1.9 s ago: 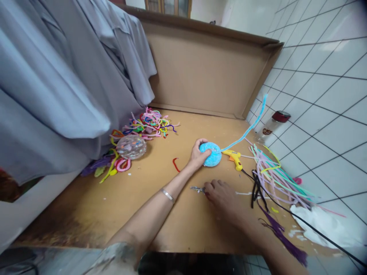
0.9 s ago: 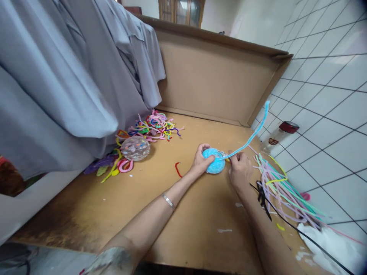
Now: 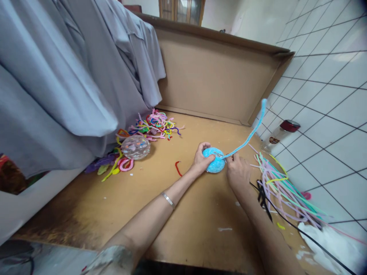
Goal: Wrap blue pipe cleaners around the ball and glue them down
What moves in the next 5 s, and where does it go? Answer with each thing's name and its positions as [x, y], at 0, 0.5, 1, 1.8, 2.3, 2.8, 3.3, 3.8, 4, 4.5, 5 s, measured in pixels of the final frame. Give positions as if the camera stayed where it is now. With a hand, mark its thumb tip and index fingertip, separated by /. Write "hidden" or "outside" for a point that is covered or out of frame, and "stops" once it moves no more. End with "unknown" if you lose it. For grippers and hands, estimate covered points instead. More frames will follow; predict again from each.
red-handled scissors: [225, 159] [225, 161] [234, 157] [226, 159] [224, 159] [223, 159] [230, 160] [223, 160] [223, 159] [223, 161] [228, 158]
right hand: [230, 161]/[227, 160] [228, 165]/[225, 160] [234, 158]/[229, 154] [227, 161]/[223, 154] [227, 163]/[221, 155] [224, 164]/[221, 163] [228, 162]/[224, 158] [223, 164]/[221, 159] [222, 164]/[221, 160] [222, 164]/[220, 160] [231, 161]/[224, 155]

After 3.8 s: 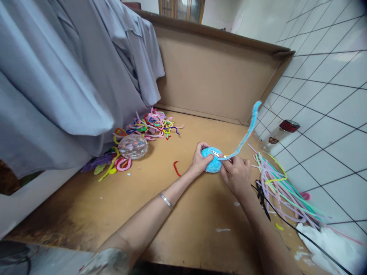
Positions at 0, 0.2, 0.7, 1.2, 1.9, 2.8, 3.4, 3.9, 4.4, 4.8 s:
red-handled scissors: [222, 160] [221, 159] [222, 161] [227, 158] [222, 159] [232, 159] [223, 161] [228, 159] [222, 161] [222, 162]
right hand: [222, 164]/[220, 159] [220, 164]/[220, 159] [221, 164]/[219, 160] [230, 161]/[223, 155] [225, 163]/[218, 157] [226, 162]/[230, 150] [224, 164]/[220, 161] [228, 162]/[223, 159] [224, 164]/[219, 161] [224, 164]/[220, 165]

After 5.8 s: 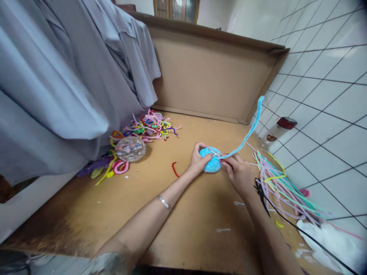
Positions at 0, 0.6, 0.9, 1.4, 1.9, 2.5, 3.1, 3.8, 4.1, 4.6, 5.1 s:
red-handled scissors: [221, 159] [232, 157] [234, 164] [227, 182] [196, 192] [192, 187] stops
left hand: [210, 156]/[205, 148] [210, 156]/[207, 149] [210, 155]/[212, 153] [209, 155]/[210, 150] [209, 154]/[211, 153] [207, 153]/[209, 150] stops
right hand: [224, 162]/[219, 159] [230, 160]/[228, 157] [235, 167]/[233, 166] [231, 184]/[224, 183] [196, 191]/[192, 192] [206, 178]/[200, 177] [213, 146]/[214, 143] [212, 153]/[212, 147] [212, 153]/[212, 147] [213, 154]/[213, 147] [211, 151]/[213, 146]

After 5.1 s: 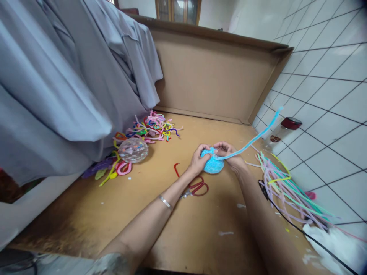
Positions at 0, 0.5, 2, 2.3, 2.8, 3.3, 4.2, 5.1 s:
left hand: [210, 155]/[209, 151] [209, 154]/[212, 152] [206, 151]/[210, 151] [210, 154]/[210, 151] [209, 155]/[209, 152] [213, 159]/[214, 153] [221, 168]/[216, 151] [220, 165]/[216, 155]
right hand: [214, 152]/[215, 147] [213, 151]/[215, 147] [214, 154]/[217, 152] [213, 155]/[217, 154] [214, 160]/[214, 156] [213, 158]/[215, 155] [214, 151]/[214, 151] [214, 157]/[215, 156]

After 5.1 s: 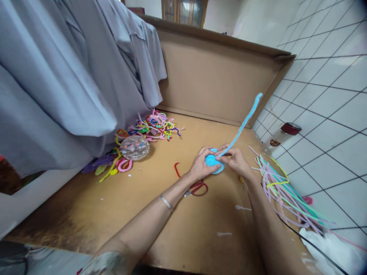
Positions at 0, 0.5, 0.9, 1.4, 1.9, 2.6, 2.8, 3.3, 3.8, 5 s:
left hand: [220, 167]/[216, 156] [220, 167]/[216, 156] [220, 167]/[216, 155] [220, 166]/[215, 154] [220, 167]/[216, 155] [219, 167]/[215, 155] [219, 167]/[215, 153] [220, 167]/[216, 154] [220, 166]/[217, 154] [213, 159]/[206, 149]
right hand: [215, 158]/[215, 157] [214, 154]/[217, 158] [215, 154]/[218, 157] [216, 154]/[214, 155] [218, 153]/[216, 157] [217, 152]/[217, 157] [218, 152]/[219, 158] [218, 153]/[218, 158] [217, 152]/[218, 157] [228, 162]/[239, 167]

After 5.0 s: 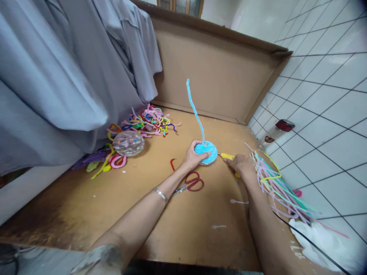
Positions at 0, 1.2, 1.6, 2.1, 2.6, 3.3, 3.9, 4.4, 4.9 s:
yellow hot glue gun: [231, 159] [227, 135] [225, 135] [225, 135] [227, 136] [227, 136] [227, 136] [227, 136] [233, 135]
right hand: [224, 158]/[234, 163] [229, 141]/[234, 139] [228, 141]/[231, 140] [228, 142]/[232, 141] [230, 143]/[233, 142] [230, 144]/[233, 142] [230, 144]/[233, 142] [230, 144]/[234, 142] [232, 143]/[237, 143]

